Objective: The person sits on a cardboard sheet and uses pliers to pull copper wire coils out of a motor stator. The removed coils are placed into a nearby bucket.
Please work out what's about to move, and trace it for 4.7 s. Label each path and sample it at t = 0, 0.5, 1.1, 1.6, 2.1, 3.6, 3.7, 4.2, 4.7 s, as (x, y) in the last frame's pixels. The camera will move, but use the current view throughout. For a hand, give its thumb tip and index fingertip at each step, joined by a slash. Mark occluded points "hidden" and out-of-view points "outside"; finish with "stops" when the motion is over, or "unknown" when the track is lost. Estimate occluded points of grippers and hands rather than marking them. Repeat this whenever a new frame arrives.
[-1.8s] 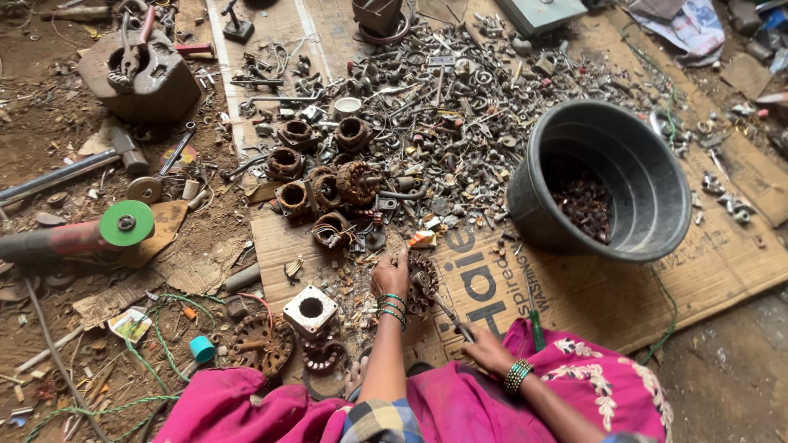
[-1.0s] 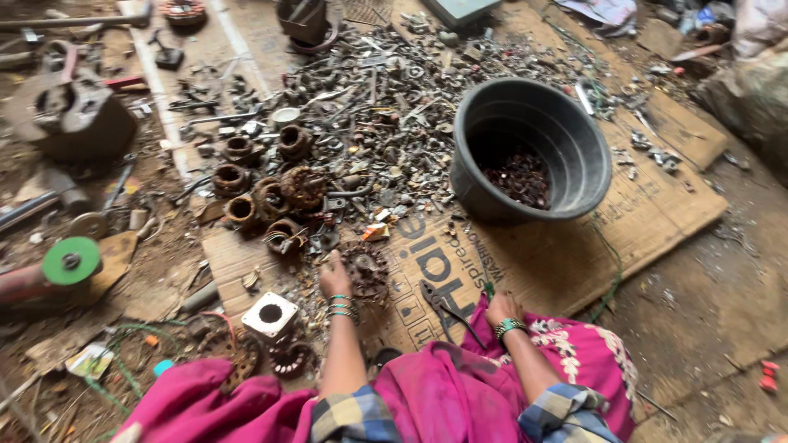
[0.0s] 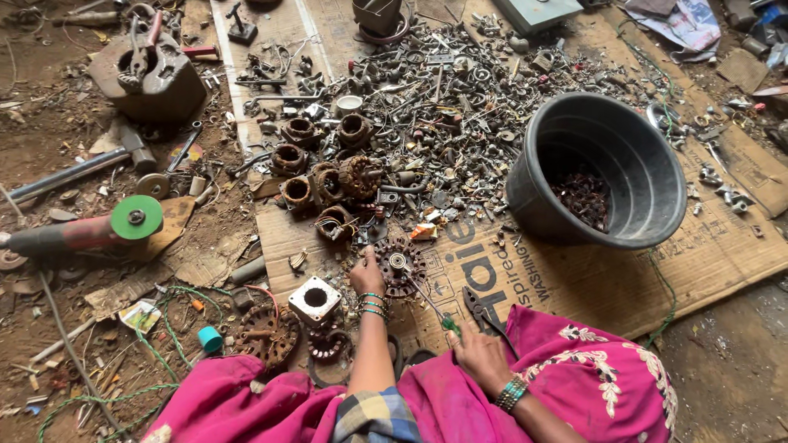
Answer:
round motor stator with shaft and copper coils: (399, 267) (378, 263) (397, 259) (395, 260) (385, 262) (384, 267) stops
green-handled screwdriver: (442, 316) (419, 315) (450, 310) (439, 315) (424, 316) (420, 325) (419, 318) (444, 306) (440, 305)
left hand: (369, 240)/(371, 255) (349, 238)/(359, 264) (367, 232)/(373, 247) (361, 237)/(367, 260) (354, 239)/(366, 264) (348, 248)/(366, 271) (350, 245)/(364, 262) (349, 242)/(364, 264) (351, 240)/(359, 272)
right hand: (452, 334)/(458, 326) (418, 325)/(429, 329) (449, 322)/(457, 325) (439, 322)/(454, 332) (429, 325)/(435, 340) (422, 331)/(429, 341) (425, 327)/(429, 338) (445, 316)/(459, 322) (438, 311)/(448, 312)

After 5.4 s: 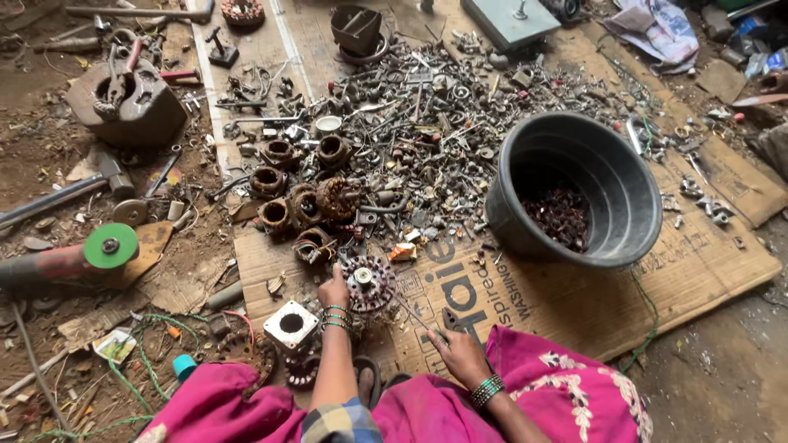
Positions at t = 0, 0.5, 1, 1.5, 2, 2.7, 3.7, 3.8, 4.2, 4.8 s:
round motor stator with shaft and copper coils: (367, 282) (365, 284) (363, 287) (375, 293) (373, 307) (390, 307) (395, 293) stops
dark metal pliers: (454, 322) (454, 322) (454, 322) (454, 322) (462, 338) (457, 330) (439, 328) (434, 323) (430, 326) (426, 338)
green-handled screwdriver: (427, 329) (411, 337) (406, 319) hidden hidden hidden hidden hidden hidden (457, 335)
left hand: (338, 253)/(344, 281) (335, 258)/(345, 287) (337, 257)/(343, 284) (348, 261)/(349, 291) (347, 281)/(351, 308) (365, 272)/(363, 297) (372, 259)/(372, 285) (373, 254)/(367, 273) (373, 254)/(372, 279) (381, 259)/(376, 272)
right hand: (430, 333)/(439, 336) (420, 336)/(429, 339) (415, 340)/(421, 343) (469, 330)/(473, 333) (477, 334)/(485, 327) (464, 337)/(465, 340) (448, 330)/(462, 337) (442, 328)/(455, 336) (441, 337)/(447, 339) (436, 371)/(435, 376)

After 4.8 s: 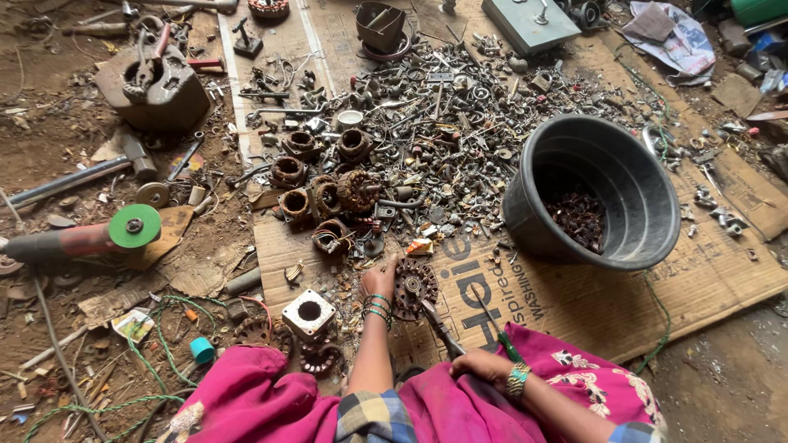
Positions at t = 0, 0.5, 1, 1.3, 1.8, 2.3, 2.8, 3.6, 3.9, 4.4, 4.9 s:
round motor stator with shaft and copper coils: (412, 288) (413, 286) (420, 294) (418, 293) (407, 290) (390, 281) (389, 285) (417, 285) (415, 285) (403, 287) (388, 285)
dark metal pliers: (443, 331) (444, 328) (449, 325) (447, 326) (443, 327) (435, 311) (428, 318) (448, 317) (446, 316) (439, 320) (429, 311)
left hand: (397, 253)/(391, 267) (394, 251)/(387, 259) (407, 260)/(394, 272) (399, 260)/(393, 278) (385, 250)/(382, 279) (364, 250)/(368, 282) (368, 253)/(366, 276) (397, 254)/(391, 264) (391, 253)/(386, 263) (381, 252)/(375, 264) (366, 247)/(365, 277)
right hand: (449, 366)/(447, 372) (454, 356)/(458, 344) (467, 338)/(469, 347) (457, 350)/(459, 356) (450, 349)/(452, 352) (449, 338)/(444, 315) (438, 338)/(444, 339) (454, 332)/(462, 340) (454, 338)/(451, 344) (451, 344)/(451, 340) (440, 330)/(438, 305)

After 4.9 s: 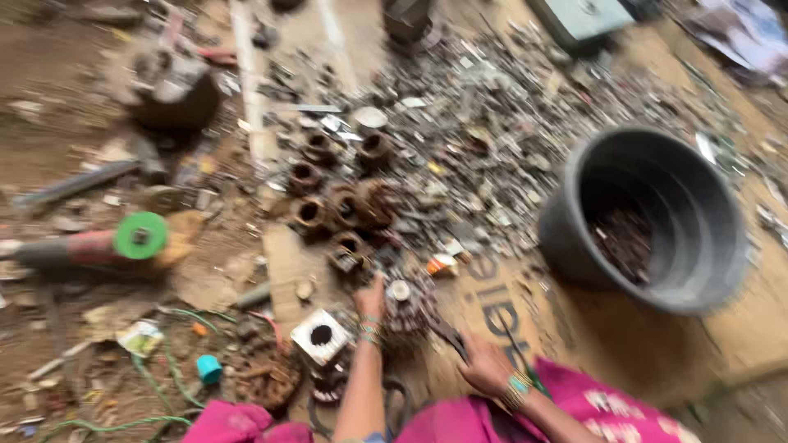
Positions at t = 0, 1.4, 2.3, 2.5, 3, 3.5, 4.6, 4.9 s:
round motor stator with shaft and copper coils: (405, 302) (410, 314) (403, 302) (401, 302) (406, 305) (428, 293) (416, 287) (409, 283)
dark metal pliers: (449, 336) (472, 359) stops
green-handled screwdriver: (520, 353) (544, 365) (464, 407) (461, 374) (478, 384) outside outside outside
left hand: (384, 260)/(382, 290) (395, 277)/(393, 282) (383, 265)/(384, 293) (380, 265)/(379, 293) (388, 264)/(386, 290) (392, 265)/(412, 286) (390, 264)/(416, 259) (395, 275)/(415, 265)
right hand: (461, 360)/(460, 331) (526, 342)/(536, 332) (455, 376)/(459, 358) (455, 372)/(458, 356) (461, 373)/(460, 352) (493, 401)/(493, 371) (491, 436)/(483, 388) (480, 429)/(474, 382)

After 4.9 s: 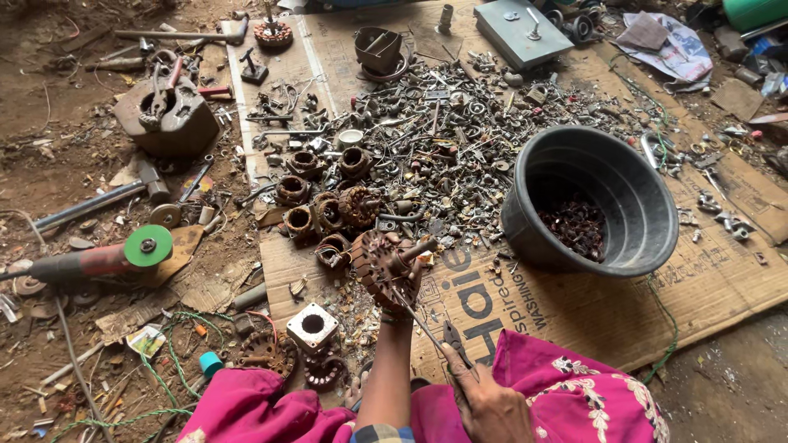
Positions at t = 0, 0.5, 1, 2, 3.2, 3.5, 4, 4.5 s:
round motor stator with shaft and copper coils: (388, 267) (408, 266) (427, 275) (407, 304) (397, 300) stops
green-handled screwdriver: (437, 346) (492, 274) (486, 267) (435, 299) (449, 328) (449, 329) (453, 335) (445, 344)
left hand: (376, 261)/(392, 252) (399, 249)/(417, 246) (418, 262)/(436, 262) (393, 292)/(379, 291) (403, 292)/(395, 280) (404, 293)/(402, 288) (405, 292)/(386, 266) (405, 297)/(403, 291)
right hand: (456, 386)/(447, 344) (470, 283)/(487, 259) (470, 276)/(478, 264) (418, 309)/(427, 302) (459, 343)/(457, 324) (458, 345)/(456, 325) (457, 347)/(456, 334) (443, 348)/(446, 337)

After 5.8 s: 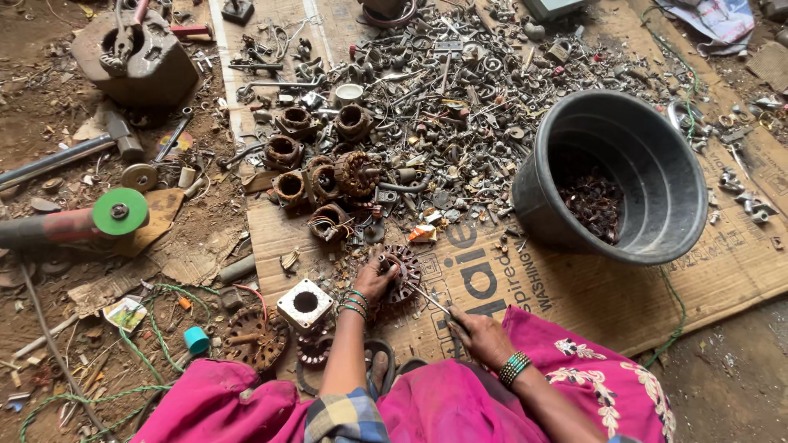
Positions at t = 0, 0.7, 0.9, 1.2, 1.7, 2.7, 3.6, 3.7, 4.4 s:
green-handled screwdriver: (446, 310) (453, 299) (454, 305) (451, 306) (439, 321) (443, 318) (433, 329) (433, 328) (436, 323)
left hand: (400, 267)/(396, 254) (400, 265)/(398, 259) (400, 265)/(396, 260) (401, 264)/(399, 258) (405, 260)/(402, 262) (399, 269)/(382, 244) (395, 260)/(383, 267) (396, 259)/(381, 265) (401, 264)/(387, 255)
right hand: (452, 326)/(449, 308) (473, 312)/(461, 296) (470, 321)/(463, 305) (452, 312)/(460, 309) (444, 319)/(439, 322) (445, 326)/(451, 316) (444, 325)/(430, 338) (445, 325)/(432, 336) (439, 329)/(445, 327)

